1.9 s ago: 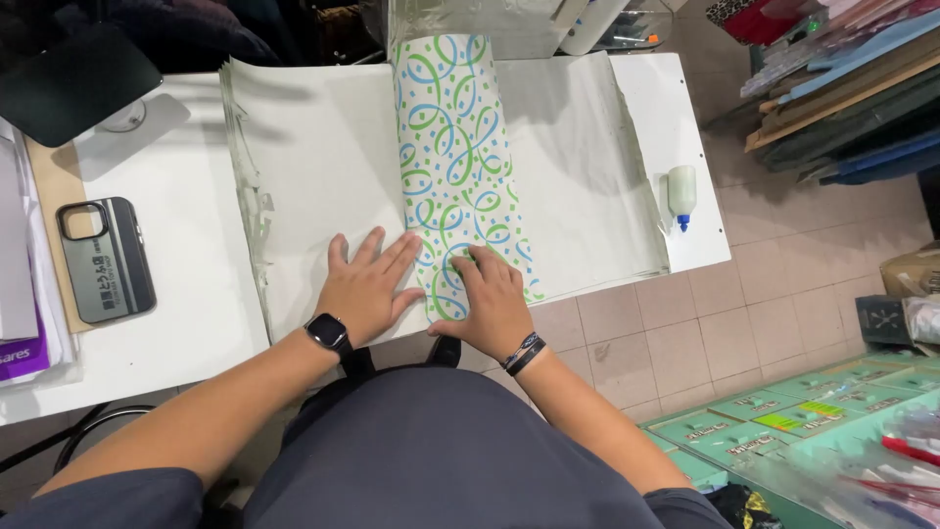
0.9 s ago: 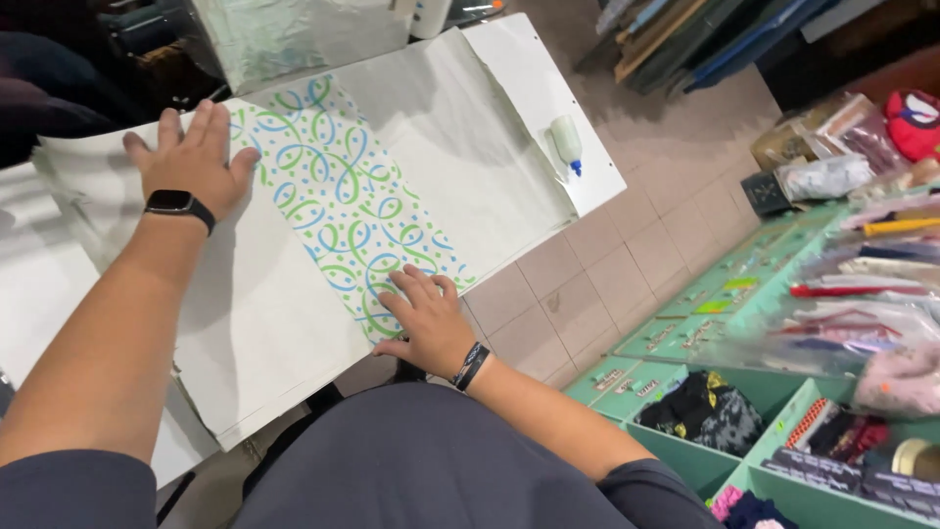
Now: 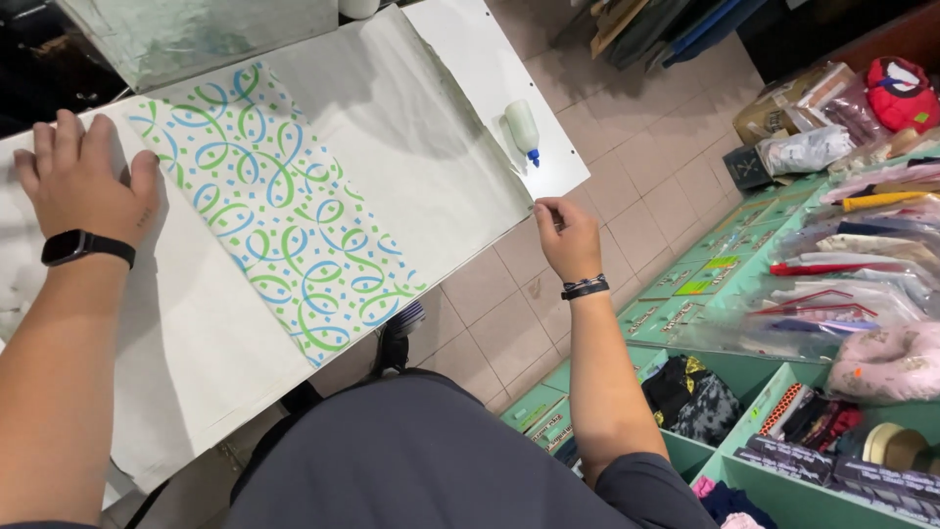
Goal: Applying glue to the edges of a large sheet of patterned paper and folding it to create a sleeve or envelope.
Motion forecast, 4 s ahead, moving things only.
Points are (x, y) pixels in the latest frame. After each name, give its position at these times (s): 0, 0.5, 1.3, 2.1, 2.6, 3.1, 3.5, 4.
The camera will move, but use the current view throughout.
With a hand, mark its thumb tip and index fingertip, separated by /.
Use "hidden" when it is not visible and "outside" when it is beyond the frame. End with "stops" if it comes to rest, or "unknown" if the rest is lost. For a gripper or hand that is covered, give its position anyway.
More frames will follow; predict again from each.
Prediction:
green and blue patterned paper sheet: (279, 210) (279, 210) (279, 210) (279, 210) (279, 210) (279, 210) (279, 210) (305, 218)
glue bottle with blue cap: (521, 129) (521, 129) (524, 96) (478, 240) (501, 221) (547, 133) (541, 127) (543, 142)
left hand: (144, 159)/(109, 136) (223, 224)/(196, 197) (251, 231)/(202, 203) (261, 231)/(196, 200) (259, 230)/(197, 200) (237, 237)/(196, 208) (226, 238)/(198, 200) (247, 224)/(182, 187)
right hand: (541, 209)/(534, 209) (569, 140)/(567, 140) (515, 116)/(526, 102) (473, 256)/(465, 233) (492, 235)/(488, 215) (539, 138)/(561, 143) (540, 137)/(540, 139) (542, 166)/(539, 175)

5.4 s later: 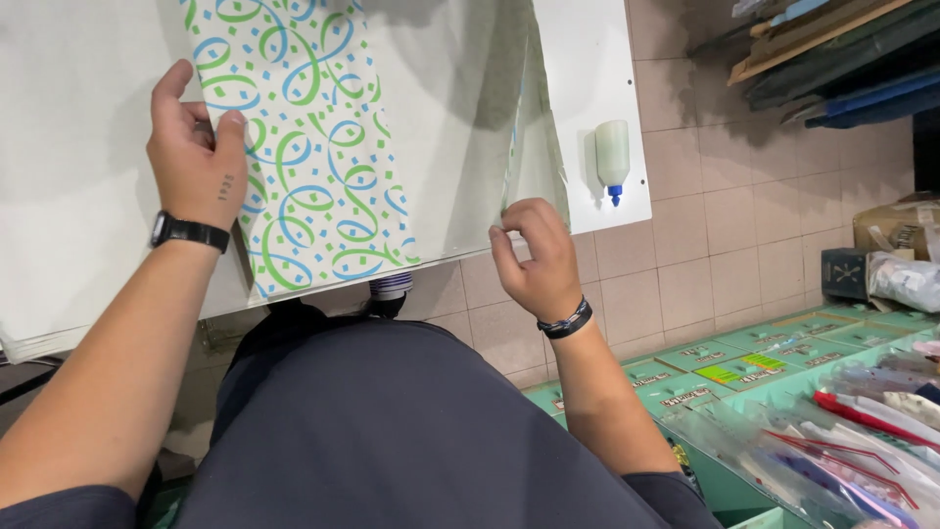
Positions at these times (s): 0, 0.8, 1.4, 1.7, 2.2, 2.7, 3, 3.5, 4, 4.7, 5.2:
green and blue patterned paper sheet: (311, 132) (344, 125) (345, 132) (345, 130) (344, 129) (344, 130) (340, 126) (340, 123) (335, 118) (333, 103) (335, 103)
left hand: (229, 113)/(186, 67) (397, 258)/(398, 252) (390, 260)/(394, 255) (390, 262)/(395, 260) (396, 266)/(393, 262) (403, 262)/(407, 253) (402, 253)/(437, 255) (410, 260)/(462, 251) (410, 259)/(475, 246) (388, 250)/(469, 191) (395, 231)/(404, 225)
right hand: (501, 227)/(505, 233) (423, 263)/(421, 266) (423, 263)/(419, 253) (432, 250)/(425, 212) (424, 257)/(423, 212) (455, 247)/(464, 196) (466, 249)/(480, 196) (473, 261)/(486, 202) (470, 259)/(485, 201) (469, 235)/(490, 180) (460, 145)/(505, 95)

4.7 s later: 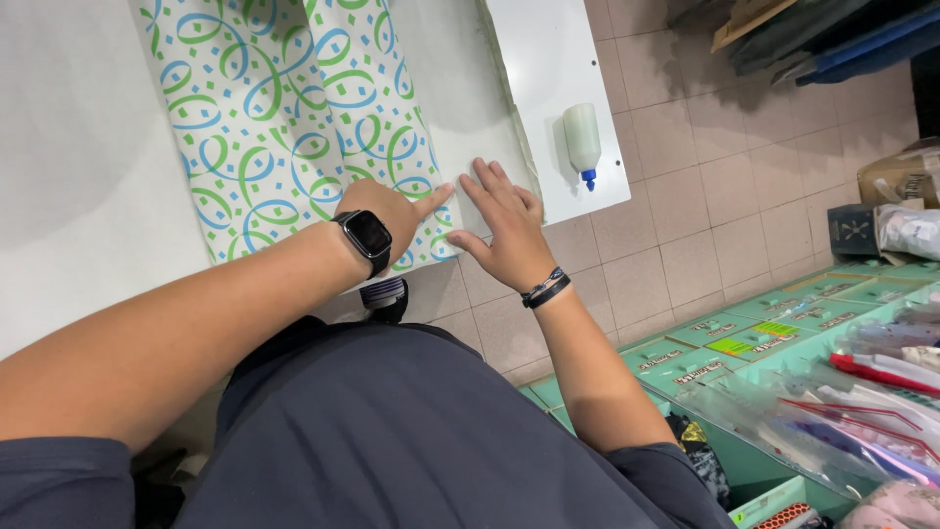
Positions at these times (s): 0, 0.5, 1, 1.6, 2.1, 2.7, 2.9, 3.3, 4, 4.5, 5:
green and blue patterned paper sheet: (294, 121) (298, 121) (303, 119) (313, 125) (311, 126) (301, 118) (295, 119) (300, 127) (294, 127) (298, 123) (304, 131)
left hand: (368, 260)/(443, 192) (372, 241)/(381, 234) (380, 271)/(368, 258) (378, 270)/(362, 277) (367, 269)/(369, 271) (370, 288)/(372, 273) (369, 289)/(373, 275) (366, 288)/(371, 277) (356, 295)/(367, 296) (344, 219)/(362, 178) (378, 151)/(395, 94)
right hand: (447, 237)/(462, 179) (428, 148)/(469, 92) (412, 39)/outside outside outside (343, 221)/(383, 155) (327, 171)/(376, 98) (306, 60)/outside outside (355, 206)/(384, 155) (318, 242)/(375, 189)

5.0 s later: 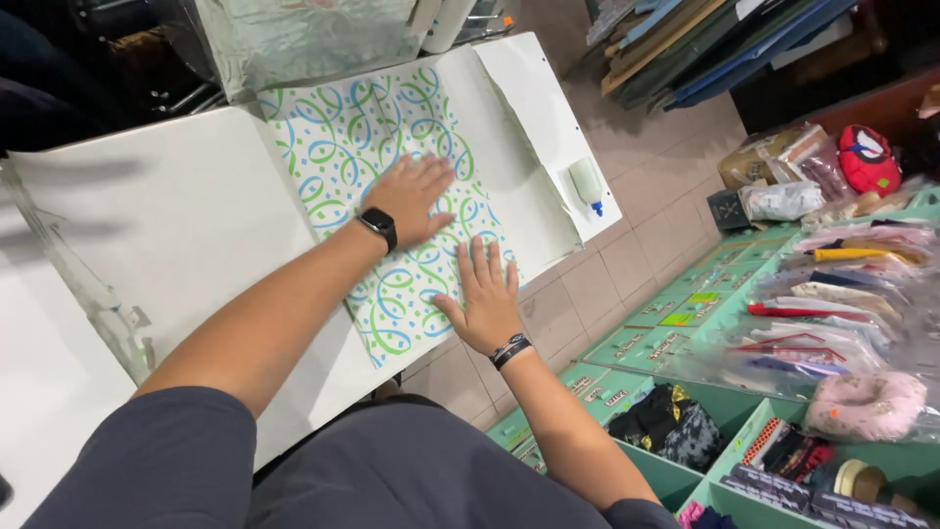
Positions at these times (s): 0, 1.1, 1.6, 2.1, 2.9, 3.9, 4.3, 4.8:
green and blue patterned paper sheet: (389, 213) (397, 211) (397, 211) (397, 211) (415, 227) (444, 398) (503, 437) (533, 384)
left hand: (454, 218)/(454, 173) (368, 157)/(343, 101) (361, 346)/(370, 293) (373, 367)/(359, 347) (429, 352)/(421, 352) (388, 447)/(380, 450) (442, 445)/(431, 451) (494, 388)/(485, 388)
right hand: (433, 295)/(459, 246) (435, 318)/(456, 264) (432, 330)/(458, 268) (500, 340)/(485, 326) (499, 473)/(491, 466) (507, 480)/(508, 475) (545, 515)/(545, 515) (562, 451)/(559, 456)

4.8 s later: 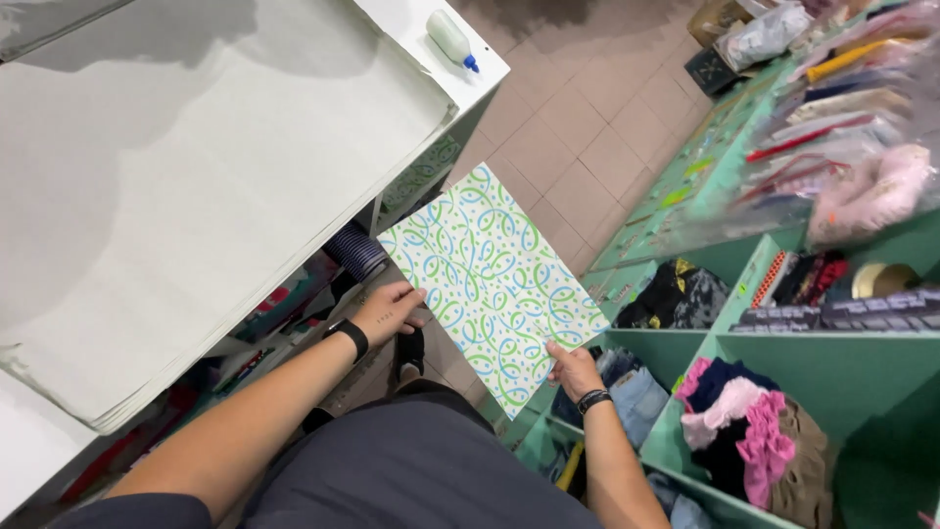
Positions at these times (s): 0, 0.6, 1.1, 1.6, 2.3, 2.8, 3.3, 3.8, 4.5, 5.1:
green and blue patterned paper sheet: (493, 287) (477, 214) (417, 196) (411, 195) (412, 194) (412, 194) hidden hidden hidden hidden
stack of white paper sheets: (184, 176) (184, 176) (184, 176) (184, 176) (184, 176) (184, 176) (184, 176) (185, 160) (214, 146) (212, 148)
left hand: (424, 290)/(423, 297) (369, 357)/(364, 362) (350, 394)/(338, 398) (357, 455)/(346, 452) (356, 425)/(349, 424) (338, 439)/(334, 440) (183, 462)/(195, 451) (113, 452)/(34, 405) (118, 379)/(70, 353) (107, 363)/(111, 350)
right hand: (547, 346)/(548, 353) (533, 244)/(533, 245) (443, 191)/(447, 202) (427, 166)/(420, 183) (452, 257)/(462, 260) (440, 308)/(446, 300) (338, 374)/(349, 357) (371, 419)/(380, 398) (277, 383)/(274, 372) (176, 363)/(160, 325)

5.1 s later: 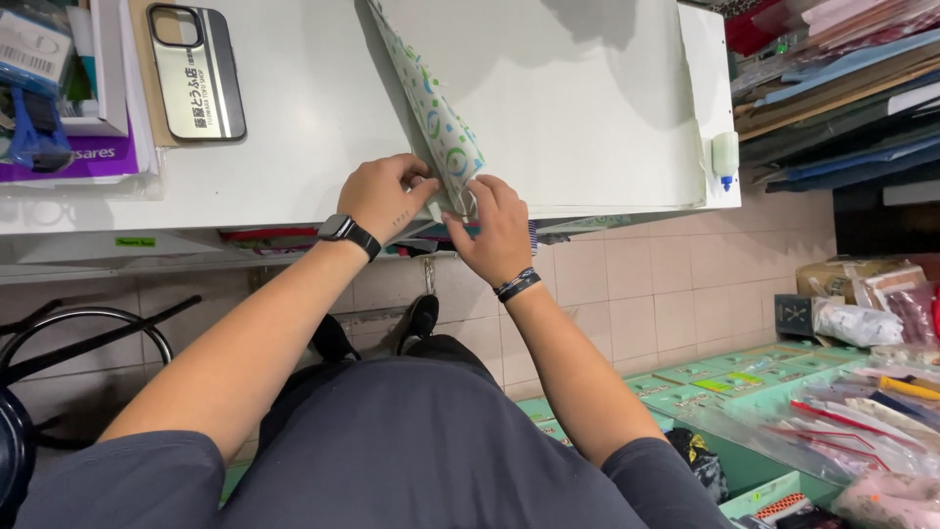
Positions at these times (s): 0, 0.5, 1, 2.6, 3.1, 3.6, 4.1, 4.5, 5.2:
large white paper sheet: hidden hidden hidden hidden hidden (604, 106) (544, 98) (530, 105) (492, 115)
stack of white paper sheets: (558, 103) (527, 100) (520, 95) (553, 101) stops
left hand: (433, 182)/(425, 175) (438, 208)/(428, 222) (456, 197)/(436, 203) unknown
right hand: (444, 216)/(466, 185) (510, 207)/(498, 164) (536, 200)/(514, 164) (544, 224)/(530, 212) (603, 206)/(529, 249) (670, 168)/(635, 158) (654, 185)/(649, 181) (656, 188)/(663, 187) (672, 190)/(684, 185)

